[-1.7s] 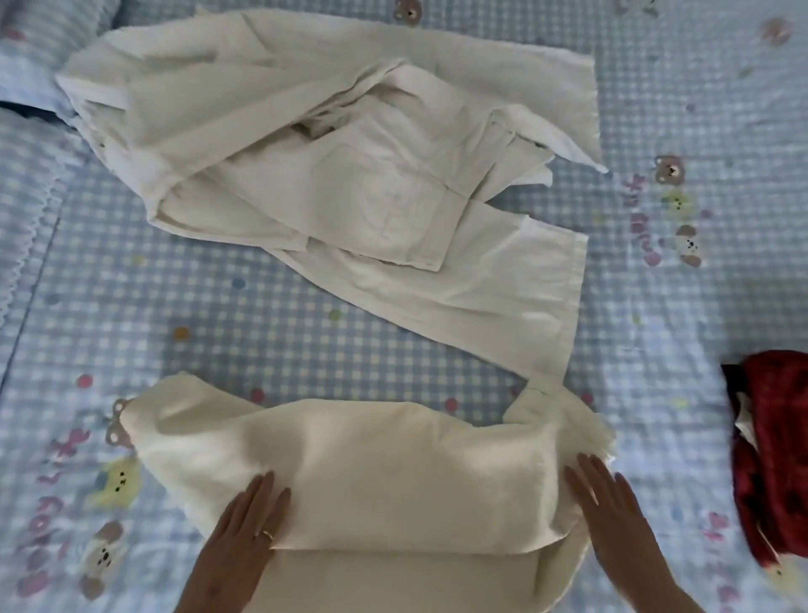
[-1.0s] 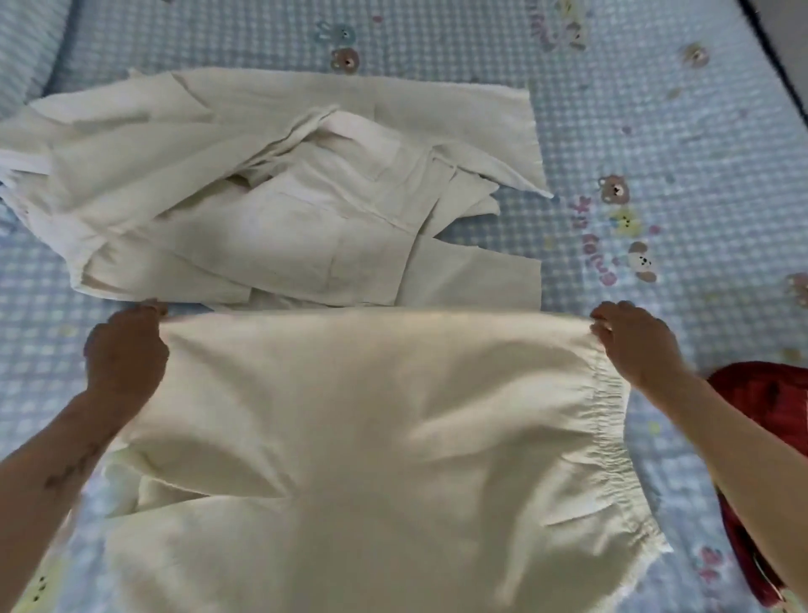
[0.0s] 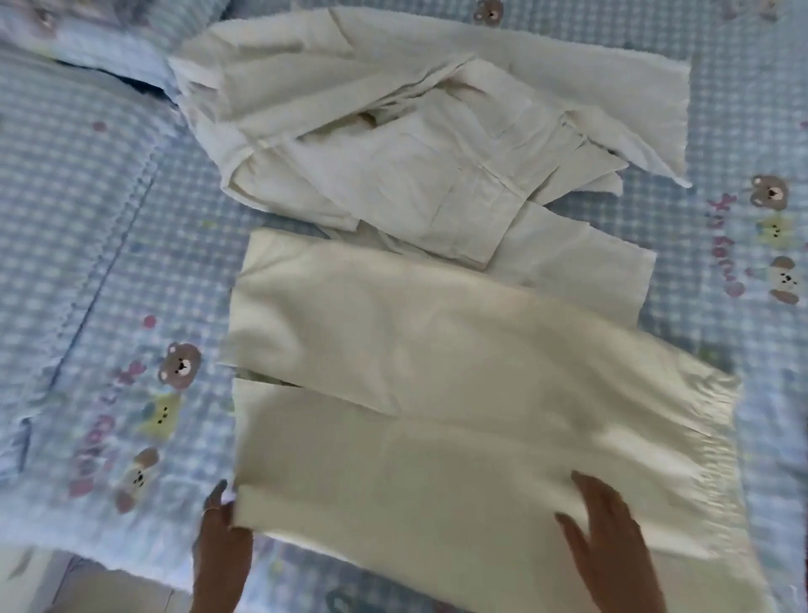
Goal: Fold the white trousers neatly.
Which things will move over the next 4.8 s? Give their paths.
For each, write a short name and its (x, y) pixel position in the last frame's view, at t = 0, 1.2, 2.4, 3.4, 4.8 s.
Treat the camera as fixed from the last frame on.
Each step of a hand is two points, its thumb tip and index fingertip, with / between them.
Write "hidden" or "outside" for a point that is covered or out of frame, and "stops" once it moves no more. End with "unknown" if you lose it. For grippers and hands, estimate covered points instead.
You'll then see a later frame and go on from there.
cream garment with elastic waistband: (467, 436) (347, 388) (397, 366) (407, 362) (435, 487)
left hand: (253, 505)/(232, 476) (174, 529)/(164, 527) (205, 354)/(218, 331) (275, 238)/(276, 232) (177, 503)/(213, 471)
right hand: (566, 545)/(584, 498) (210, 391)/(205, 385) (325, 382)/(321, 375) (435, 266)/(440, 266) (336, 530)/(343, 500)

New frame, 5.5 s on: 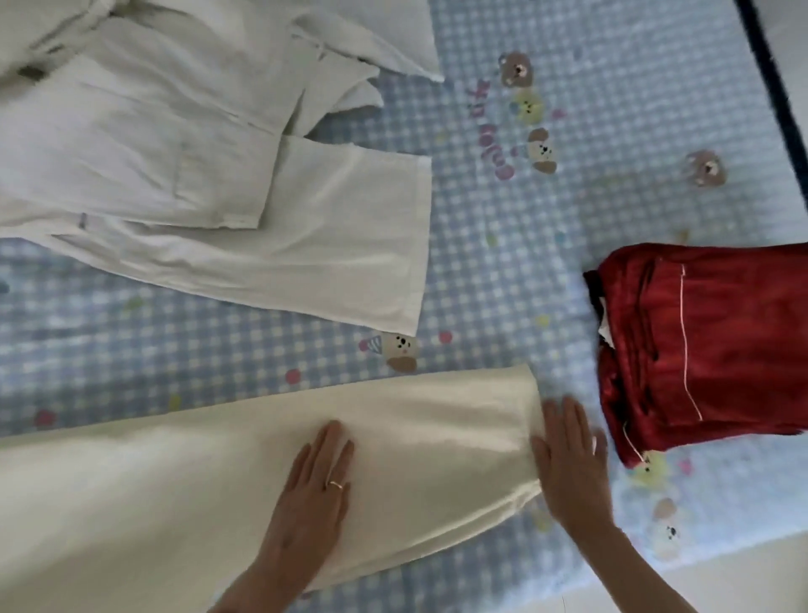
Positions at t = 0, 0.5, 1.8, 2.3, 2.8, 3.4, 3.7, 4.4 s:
cream garment with elastic waistband: (240, 493) (286, 478) (331, 444) (331, 444) (331, 444) (343, 435) (424, 442) (263, 476)
left hand: (344, 472)/(349, 443) (474, 407)/(473, 371) (155, 466)/(129, 443) outside (181, 473)/(171, 447) (499, 357)/(493, 330) (559, 338)/(560, 327) (269, 406)/(300, 395)
right hand: (542, 431)/(549, 414) (544, 454)/(555, 453) (295, 426)/(304, 386) (157, 461)/(146, 422) (337, 428)/(329, 389) (595, 375)/(591, 345) (577, 380)/(588, 376) (300, 534)/(295, 487)

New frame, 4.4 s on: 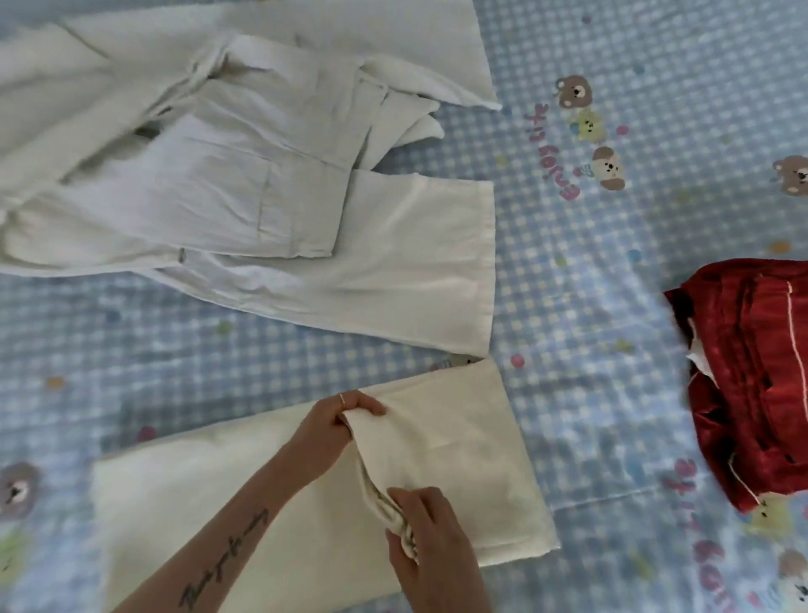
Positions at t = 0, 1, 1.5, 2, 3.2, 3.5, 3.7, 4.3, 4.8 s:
cream garment with elastic waistband: (347, 499) (286, 494) (235, 532) (373, 482) (406, 483) (526, 451) (692, 412) (796, 381) (760, 376)
left hand: (350, 428)/(381, 418) (136, 573)/(137, 556) outside outside/(370, 598) (331, 493)/(321, 502) (456, 456)/(449, 464) (652, 410)/(647, 420) outside/(794, 350) outside/(760, 311)
right hand: (387, 562)/(381, 512) (197, 486)/(183, 456) (108, 485)/(99, 478) (372, 405)/(328, 423) (475, 455)/(498, 453) (642, 436)/(661, 438) outside outside outside

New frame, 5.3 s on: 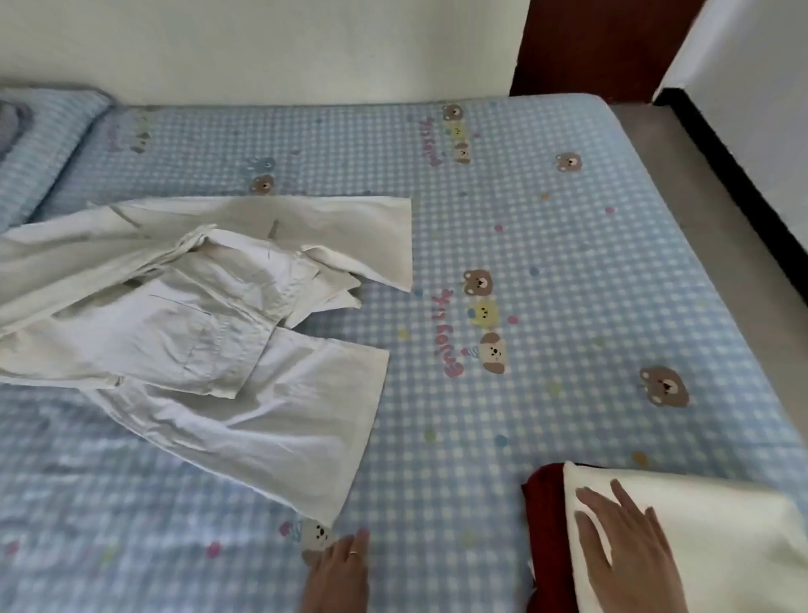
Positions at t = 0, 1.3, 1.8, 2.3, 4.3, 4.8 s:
white trousers with back pockets: (158, 310) (82, 302) (197, 429) (106, 501) (193, 465) (49, 501)
left hand: (369, 585)/(364, 589) outside/(4, 460) unknown
right hand: (581, 496)/(577, 517) (162, 410)/(153, 426) outside (148, 543)/(209, 533) (124, 454)/(162, 464) outside

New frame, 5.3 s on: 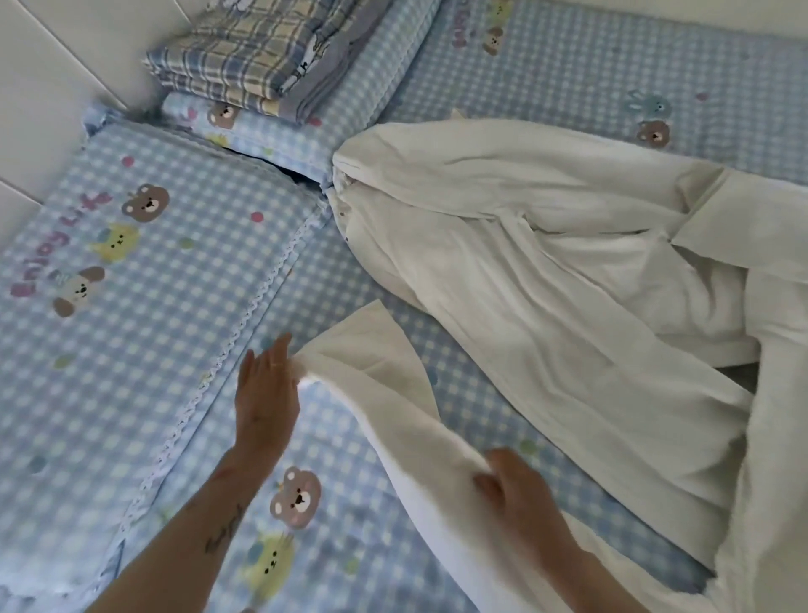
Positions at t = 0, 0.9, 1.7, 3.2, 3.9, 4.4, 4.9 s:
white trousers with back pockets: (606, 575) (546, 459) (530, 566) outside outside outside (780, 480)
left hand: (286, 389)/(288, 349) (368, 288)/(364, 293) outside/(336, 567) outside outside outside/(789, 533) (792, 291)/outside
right hand: (478, 474)/(479, 457) (534, 344)/(548, 330) outside/(425, 568) outside outside outside outside

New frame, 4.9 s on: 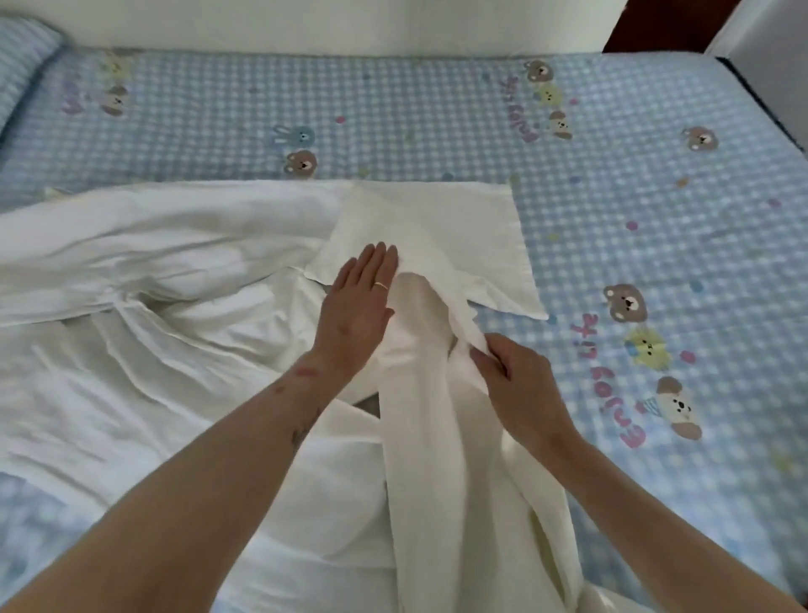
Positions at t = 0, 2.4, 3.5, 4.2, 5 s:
white trousers with back pockets: (461, 487) outside outside outside outside

